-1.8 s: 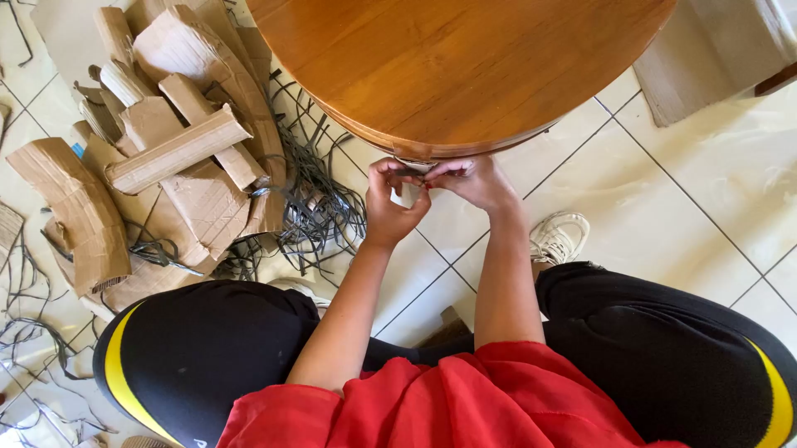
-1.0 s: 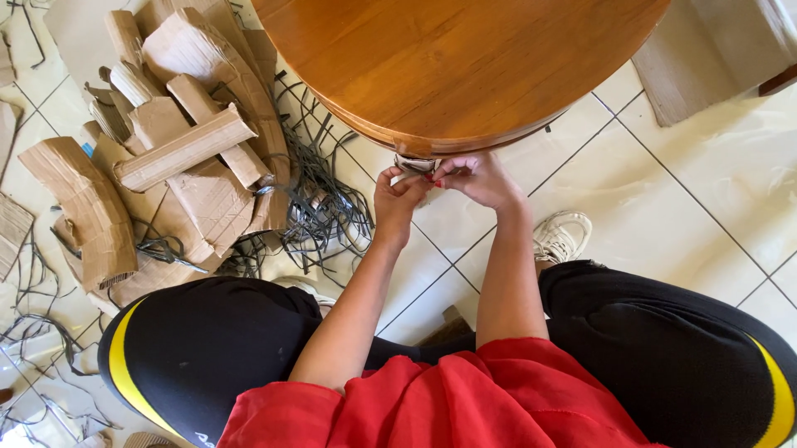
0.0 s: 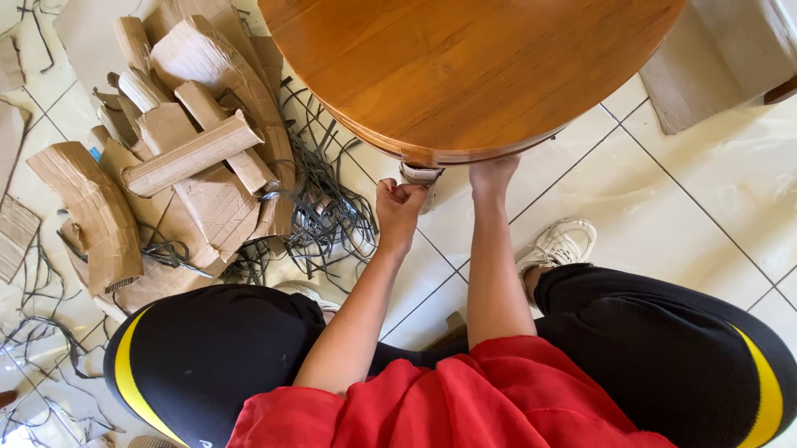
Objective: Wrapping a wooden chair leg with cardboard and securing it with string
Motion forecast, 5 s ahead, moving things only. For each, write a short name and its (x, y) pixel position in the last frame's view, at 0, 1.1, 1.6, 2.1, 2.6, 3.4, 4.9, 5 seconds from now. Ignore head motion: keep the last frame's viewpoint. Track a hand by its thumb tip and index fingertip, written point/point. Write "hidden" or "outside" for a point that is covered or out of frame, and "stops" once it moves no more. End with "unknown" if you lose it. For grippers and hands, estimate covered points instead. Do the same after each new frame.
black string: (426, 178) (446, 164) stops
black string: hidden (323, 204) (357, 221) (352, 243) (342, 227) (347, 222) (406, 248) (405, 253)
left hand: (422, 192)/(397, 186) (397, 208)/(401, 203) (413, 226)/(418, 218) (357, 234)/(341, 257) (364, 233)/(363, 221) (381, 194)/(385, 189) (399, 214)/(390, 195) (399, 207)/(385, 190)
right hand: (473, 150)/(479, 141) (415, 211)/(415, 211) (413, 211)/(413, 210) (397, 234)/(396, 230) (379, 236)/(379, 215) (398, 218)/(397, 214) (434, 212)/(433, 211) (430, 221)/(429, 219)

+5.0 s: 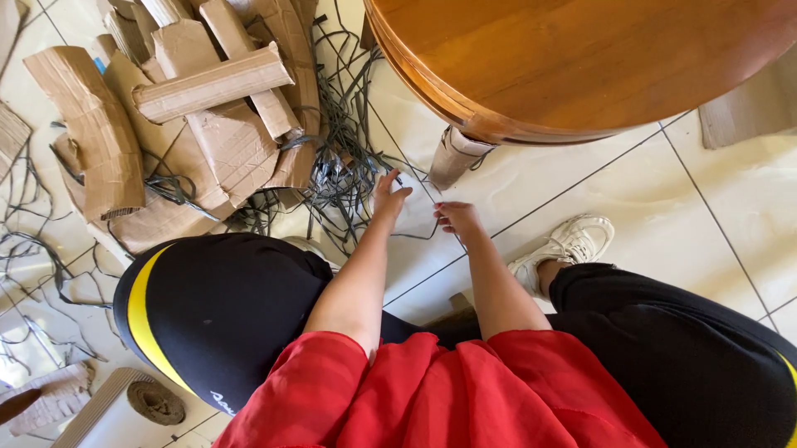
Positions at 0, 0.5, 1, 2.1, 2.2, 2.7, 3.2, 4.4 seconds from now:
black string: (426, 235) (443, 216) stops
black string: hidden (431, 190) (472, 208) (462, 154) (479, 152) (448, 157) (447, 164) (444, 168)
left hand: (412, 188)/(398, 169) (436, 184)/(441, 180) (465, 194)/(478, 201) (433, 156)/(430, 154) (438, 152)/(441, 149) (441, 163)/(439, 163) (453, 153)/(462, 150) (442, 162)/(430, 160)
right hand: (439, 207)/(437, 205) (423, 210)/(432, 200) (474, 211)/(474, 212) (483, 148)/(485, 146) (484, 145)/(484, 148) (457, 166)/(458, 164) (459, 158)/(455, 159) (455, 169)/(459, 159)

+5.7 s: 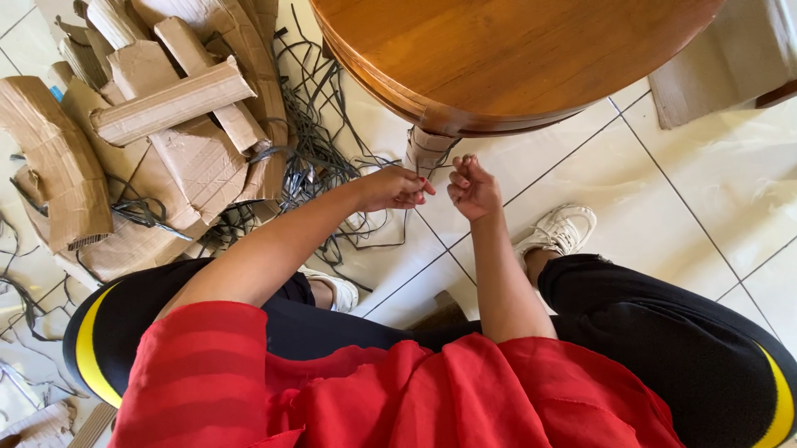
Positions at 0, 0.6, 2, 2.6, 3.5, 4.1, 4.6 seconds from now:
black string: (436, 171) (436, 176) (420, 179) (433, 183) stops
right hand: (474, 155)/(470, 160) (478, 139)/(483, 143) (417, 200)/(419, 198) (442, 186)/(440, 175) (430, 190)/(435, 185) (439, 180)/(440, 178) (439, 187)/(442, 172)

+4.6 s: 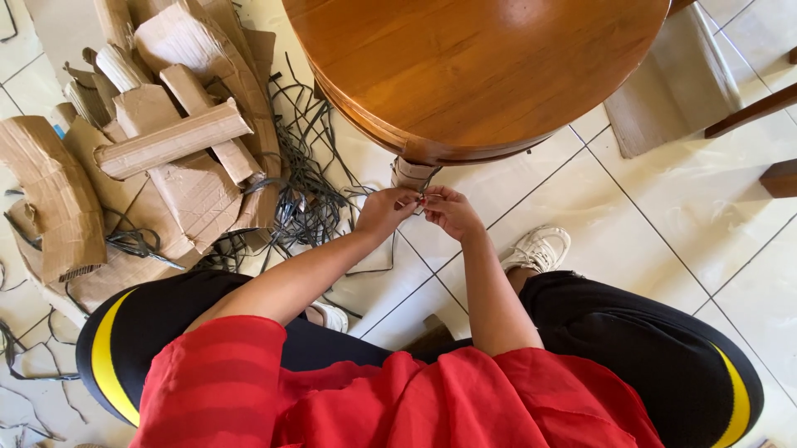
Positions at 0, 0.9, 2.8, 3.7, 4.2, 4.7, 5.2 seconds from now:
black string: (420, 197) (407, 172) stops
black string: hidden hidden (354, 178) (403, 186) (409, 232) stops
left hand: (413, 207)/(414, 198) (343, 200)/(339, 195) (338, 163)/(342, 169) (397, 159)/(398, 155) (381, 209)/(385, 210) (396, 224)/(397, 221) (403, 230)/(401, 231)
right hand: (424, 204)/(426, 190) (422, 232)/(427, 222) (447, 214)/(446, 215) (450, 163)/(448, 162) (428, 213)/(427, 209) (406, 221)/(412, 222) (401, 224)/(405, 222)

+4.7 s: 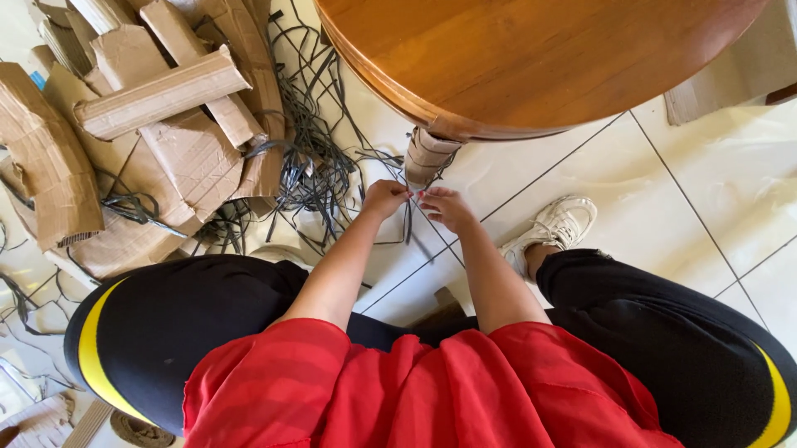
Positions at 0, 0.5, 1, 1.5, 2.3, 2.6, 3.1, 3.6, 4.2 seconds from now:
black string: (412, 205) (416, 206) (415, 201) (415, 194) (396, 188) (411, 188) (422, 182) (428, 173) (414, 182)
left hand: (407, 196)/(408, 193) (415, 204)/(413, 204) (407, 194)/(410, 193) (410, 187)/(410, 194) (363, 167)/(364, 165) (392, 175)/(394, 171) (405, 178)/(412, 177) (422, 182)/(424, 180) (413, 178)/(411, 174)
right hand: (418, 194)/(425, 194) (413, 196)/(417, 194) (411, 199)/(415, 196) (415, 191)/(417, 187) (400, 206)/(398, 209) (426, 194)/(418, 197) (445, 172)/(439, 174) (439, 170)/(436, 170) (414, 200)/(412, 202)

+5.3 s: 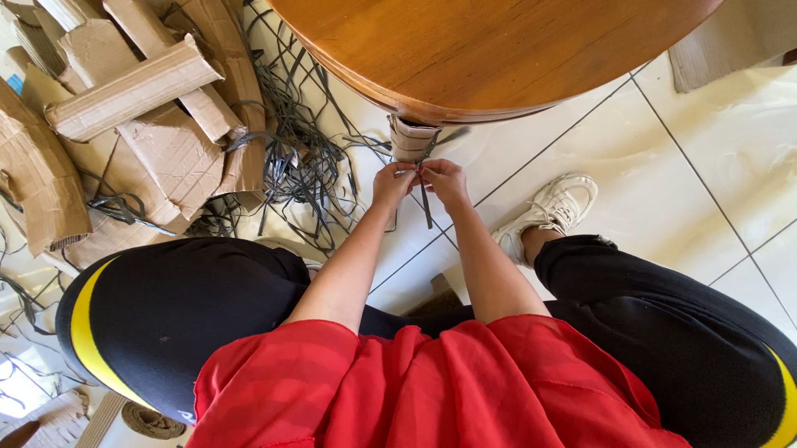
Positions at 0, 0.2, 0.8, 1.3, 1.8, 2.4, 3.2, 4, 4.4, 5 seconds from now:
round wooden chair: (486, 50) (486, 50) (486, 50) (486, 50) (486, 50) (486, 50) outside outside (748, 19) outside
black string: (420, 174) (418, 172) (410, 171) (411, 160) (423, 163) (454, 225) (454, 225) hidden hidden hidden
left hand: (412, 174)/(413, 167) (413, 171)/(411, 166) (410, 177)/(411, 170) (398, 164)/(401, 162) (397, 161)/(395, 162) (396, 185)/(395, 175) (411, 192)/(407, 180) (401, 216)/(403, 205) (401, 214)/(406, 204) (418, 0)/outside
right hand: (422, 170)/(424, 165) (423, 172)/(420, 166) (414, 181)/(416, 173) (435, 168)/(434, 163) (456, 174)/(463, 169) (389, 190)/(404, 178) (444, 90)/(424, 68) (638, 120)/(611, 94) (714, 164)/(680, 124) (556, 157)/(524, 105)

